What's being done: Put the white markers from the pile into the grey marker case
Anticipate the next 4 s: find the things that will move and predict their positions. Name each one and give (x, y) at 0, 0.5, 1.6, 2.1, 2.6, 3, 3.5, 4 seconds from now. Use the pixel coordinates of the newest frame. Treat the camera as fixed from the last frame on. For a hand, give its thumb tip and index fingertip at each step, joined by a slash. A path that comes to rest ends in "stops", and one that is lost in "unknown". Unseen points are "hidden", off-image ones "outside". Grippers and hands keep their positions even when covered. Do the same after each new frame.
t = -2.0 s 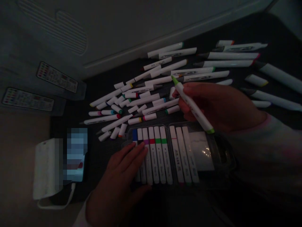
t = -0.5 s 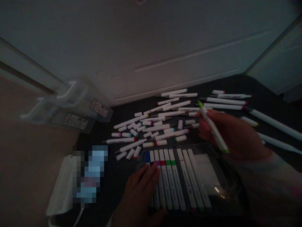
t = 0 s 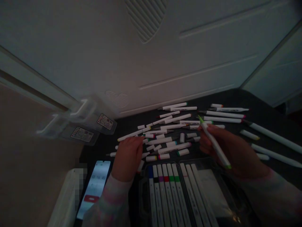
white marker with lime green tip: (215, 143) (206, 151) (144, 142) (123, 141) (99, 140) (186, 169) (195, 153) (208, 144)
left hand: (141, 143)/(145, 138) (149, 138)/(150, 135) (154, 150)/(149, 150) unknown
right hand: (205, 127)/(204, 134) (194, 137)/(194, 142) (184, 176)/(177, 174) (182, 180)/(177, 183) (182, 176)/(179, 181) (183, 169)/(176, 166) (190, 145)/(194, 155) (204, 131)/(202, 144)

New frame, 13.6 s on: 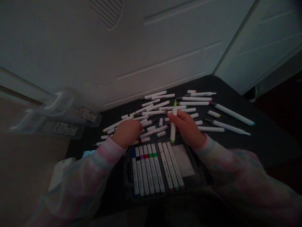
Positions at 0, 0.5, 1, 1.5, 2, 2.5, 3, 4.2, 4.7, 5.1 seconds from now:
white marker with lime green tip: (174, 122) (176, 120) (171, 134) (165, 150) (161, 135) (161, 136) (161, 145) (164, 146) stops
white marker cap: hidden hidden (136, 133) (135, 138) (151, 141) (142, 136) (138, 134) (142, 139) (144, 141) (145, 139)
left hand: (142, 129)/(138, 132) (143, 127)/(140, 129) (135, 132)/(137, 130) (131, 135)/(135, 135) (152, 145)/(153, 141) (143, 137)/(143, 134) (137, 133)/(139, 131) (138, 137)/(144, 136) stops
right hand: (168, 115)/(171, 122) (172, 111)/(175, 120) (162, 122)/(160, 137) (154, 146)/(155, 159) (155, 133)/(156, 143) (155, 131)/(153, 141) (153, 141)/(152, 150) (154, 148)/(154, 149) (155, 149)/(154, 151) (154, 146)/(156, 151)

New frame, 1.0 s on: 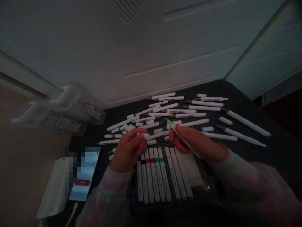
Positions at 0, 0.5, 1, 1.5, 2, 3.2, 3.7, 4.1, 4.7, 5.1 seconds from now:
white marker with lime green tip: (183, 139) (177, 156) (171, 139) (171, 140) (171, 150) (173, 151) (175, 152) (175, 150) (173, 148) (176, 142)
white marker cap: (145, 136) (144, 141) (159, 144) (150, 139) (146, 136) (152, 142) (154, 145) (154, 142) (145, 140) (145, 133)
left hand: (144, 134)/(146, 132) (139, 137)/(143, 137) (160, 149)/(161, 145) (152, 140)/(151, 136) (146, 135)/(147, 133) (148, 139)/(153, 139) (149, 142)/(154, 141) (149, 140)/(154, 140) (145, 139)/(145, 136) (144, 136)/(143, 129)
right hand: (174, 125)/(170, 141) (165, 151)/(165, 165) (164, 136)/(165, 147) (165, 135)/(162, 144) (162, 144)/(160, 154) (163, 152)/(162, 153) (165, 153)/(162, 155) (163, 150)/(164, 155) (163, 148)/(163, 151) (165, 140)/(164, 143)

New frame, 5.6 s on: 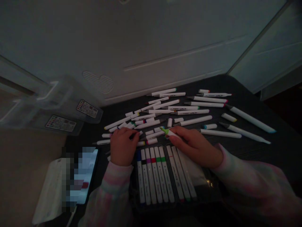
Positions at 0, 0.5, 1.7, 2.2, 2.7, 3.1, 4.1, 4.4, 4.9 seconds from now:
white marker with lime green tip: (182, 141) (182, 141) (182, 152) (179, 152) (177, 150) (177, 149) (175, 160) (186, 147) (195, 136)
white marker cap: (139, 134) (139, 135) (142, 141) (146, 140) (153, 142) (159, 145) (162, 149) (185, 132) (207, 125)
left hand: (139, 133)/(137, 134) (141, 134)/(139, 134) (142, 136)/(145, 138) (143, 134)/(145, 135) (150, 140)/(149, 138) (153, 149)/(159, 138) (160, 151)/(162, 146) (151, 144)/(154, 138) (147, 143)/(151, 139)
right hand: (170, 139)/(168, 142) (171, 139)/(170, 143) (170, 153)/(166, 156) (168, 154)/(166, 155) (165, 152)/(166, 154) (168, 150)/(157, 148) (167, 152)/(163, 162) (187, 122)/(184, 149) (224, 103)/(195, 140)

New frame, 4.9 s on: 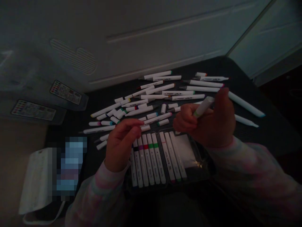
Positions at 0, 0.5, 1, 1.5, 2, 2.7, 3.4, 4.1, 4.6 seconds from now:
white marker with lime green tip: (190, 120) (190, 119) (189, 126) (192, 132) (192, 128) (183, 135) (175, 136) (196, 115) (187, 121)
white marker cap: (204, 106) (204, 104) (202, 107) (198, 107) (198, 105) (187, 114) (179, 117) (206, 97) (190, 104)
left hand: (137, 129)/(141, 124) (139, 130)/(143, 126) (142, 131)/(147, 128) (147, 134)/(151, 131) (151, 134)/(153, 134) (178, 159)/(177, 161) (177, 155)/(178, 163) (163, 138)/(168, 136) (152, 141)/(156, 139)
right hand: (226, 80)/(189, 124) (214, 80)/(201, 116) (205, 88)/(193, 111) (194, 94)/(189, 104) (197, 92)/(188, 101) (184, 101)/(181, 114) (180, 101)/(163, 125) (209, 86)/(193, 109) (191, 92)/(183, 116)

